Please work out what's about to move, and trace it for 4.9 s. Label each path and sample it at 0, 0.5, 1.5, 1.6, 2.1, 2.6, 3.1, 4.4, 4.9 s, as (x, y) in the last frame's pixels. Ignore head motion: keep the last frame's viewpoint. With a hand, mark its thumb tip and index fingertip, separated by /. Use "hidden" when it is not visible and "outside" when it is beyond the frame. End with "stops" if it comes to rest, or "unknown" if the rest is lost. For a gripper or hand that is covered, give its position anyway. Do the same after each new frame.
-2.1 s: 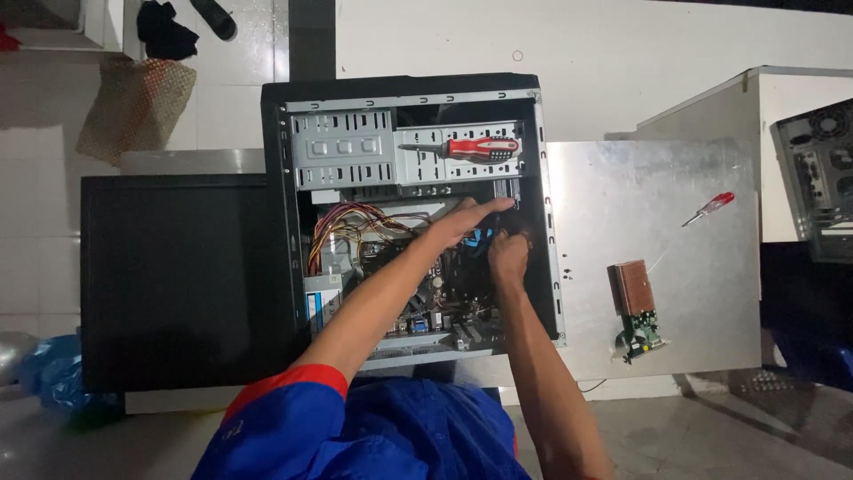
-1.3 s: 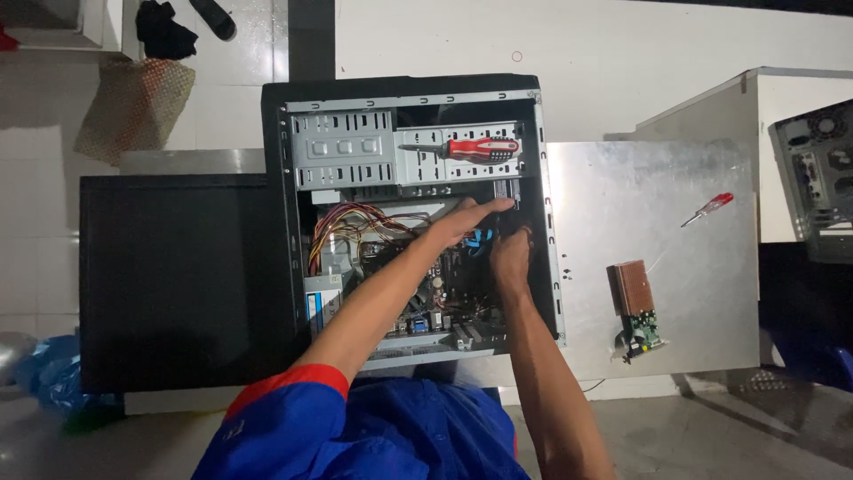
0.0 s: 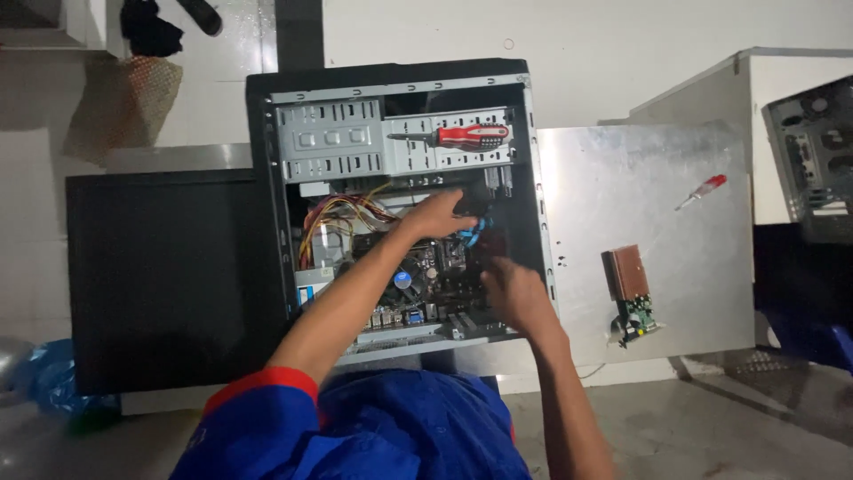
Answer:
small black drive with red cable: (493, 273) (491, 272) (494, 272) (494, 273) (495, 277) (495, 275) (493, 267) (485, 263) (503, 259)
left hand: (480, 217)/(459, 192) (424, 224)/(421, 222) (427, 215)/(421, 222) (428, 212)/(421, 219) (426, 212)/(421, 217) (424, 216)/(417, 220) (433, 215)/(424, 217) (436, 216)/(430, 214) (438, 215)/(434, 211)
right hand: (483, 275)/(488, 267) (483, 279)/(489, 274) (484, 276)/(487, 274) (486, 276)/(489, 274) (492, 296)/(495, 297) (486, 287)/(490, 290) (492, 280)/(500, 289) (488, 264)/(484, 249) (502, 254)/(503, 236)

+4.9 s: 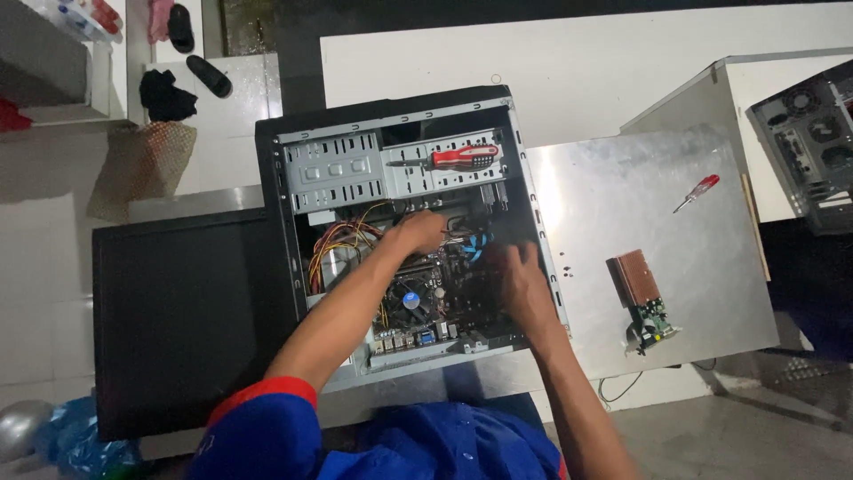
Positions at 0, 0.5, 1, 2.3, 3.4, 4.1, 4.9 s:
small black drive with red cable: (504, 269) (502, 266) (499, 214) (496, 289) (499, 268) (550, 256) (503, 236)
left hand: (440, 236)/(436, 234) (450, 240)/(448, 233) (473, 233)/(475, 231) (472, 220)/(468, 227) (480, 228)/(475, 232) (476, 235)/(473, 236) (481, 223)/(483, 226)
right hand: (502, 264)/(501, 247) (510, 296)/(505, 271) (494, 215)/(500, 202) (498, 301)/(502, 312) (505, 274)/(504, 277) (535, 248)/(548, 232) (496, 232)/(499, 223)

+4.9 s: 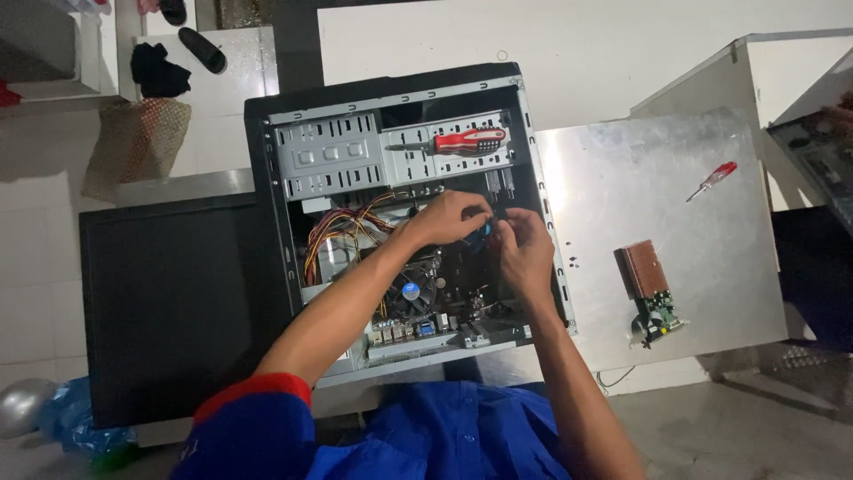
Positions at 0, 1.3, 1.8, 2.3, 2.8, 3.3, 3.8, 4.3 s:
left hand: (488, 215)/(490, 217) (478, 221)/(466, 225) (490, 218)/(484, 224) (480, 204)/(476, 215) (480, 215)/(467, 198) (481, 216)/(469, 199) (483, 218)/(470, 201) (482, 230)/(474, 212)
right hand: (503, 224)/(507, 214) (506, 242)/(515, 242) (494, 237)/(497, 232) (507, 223)/(512, 223) (506, 229)/(517, 218) (509, 228)/(518, 216) stops

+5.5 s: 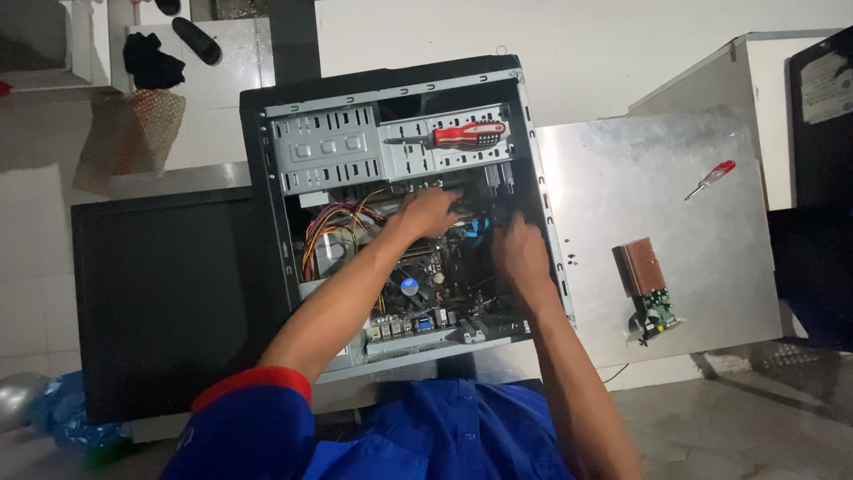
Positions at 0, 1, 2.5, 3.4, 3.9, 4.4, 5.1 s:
small black drive with red cable: (507, 215) (505, 228) (503, 227) (501, 228) (507, 223) (508, 222) (505, 237)
left hand: (456, 218)/(454, 203) (457, 223)/(462, 223) (470, 230)/(481, 216) (473, 229)/(482, 214) (467, 217)/(466, 210) (469, 224)/(468, 226) (471, 226)/(472, 222)
right hand: (497, 232)/(511, 227) (485, 232)/(503, 226) (483, 224)/(491, 228) (476, 214)/(492, 225) (507, 218)/(516, 222) (504, 213)/(503, 223) (490, 254)/(509, 224)

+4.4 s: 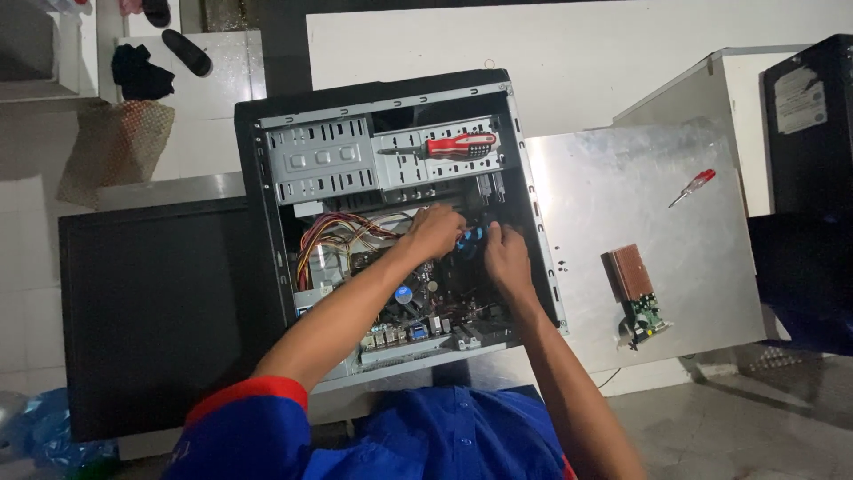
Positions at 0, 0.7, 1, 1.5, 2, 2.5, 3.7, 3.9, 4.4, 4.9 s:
right hand: (495, 221)/(494, 230) (482, 261)/(500, 231) (491, 260)/(504, 232) (492, 251)/(503, 233) (486, 232)/(498, 234) (492, 219)/(509, 228) (487, 239)/(491, 250) (490, 243)/(490, 252) (495, 229)/(492, 238) (492, 226)/(502, 231)

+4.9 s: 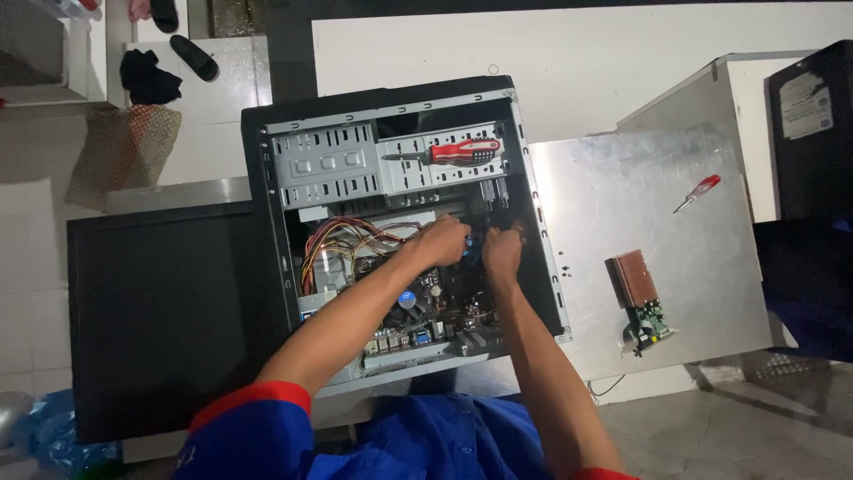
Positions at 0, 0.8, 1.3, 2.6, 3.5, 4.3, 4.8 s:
right hand: (496, 229)/(506, 234) (502, 235)/(515, 242) (500, 234)/(495, 245) (494, 243)/(496, 247) (501, 236)/(487, 242) (498, 244)/(499, 249) (495, 247)/(493, 256)

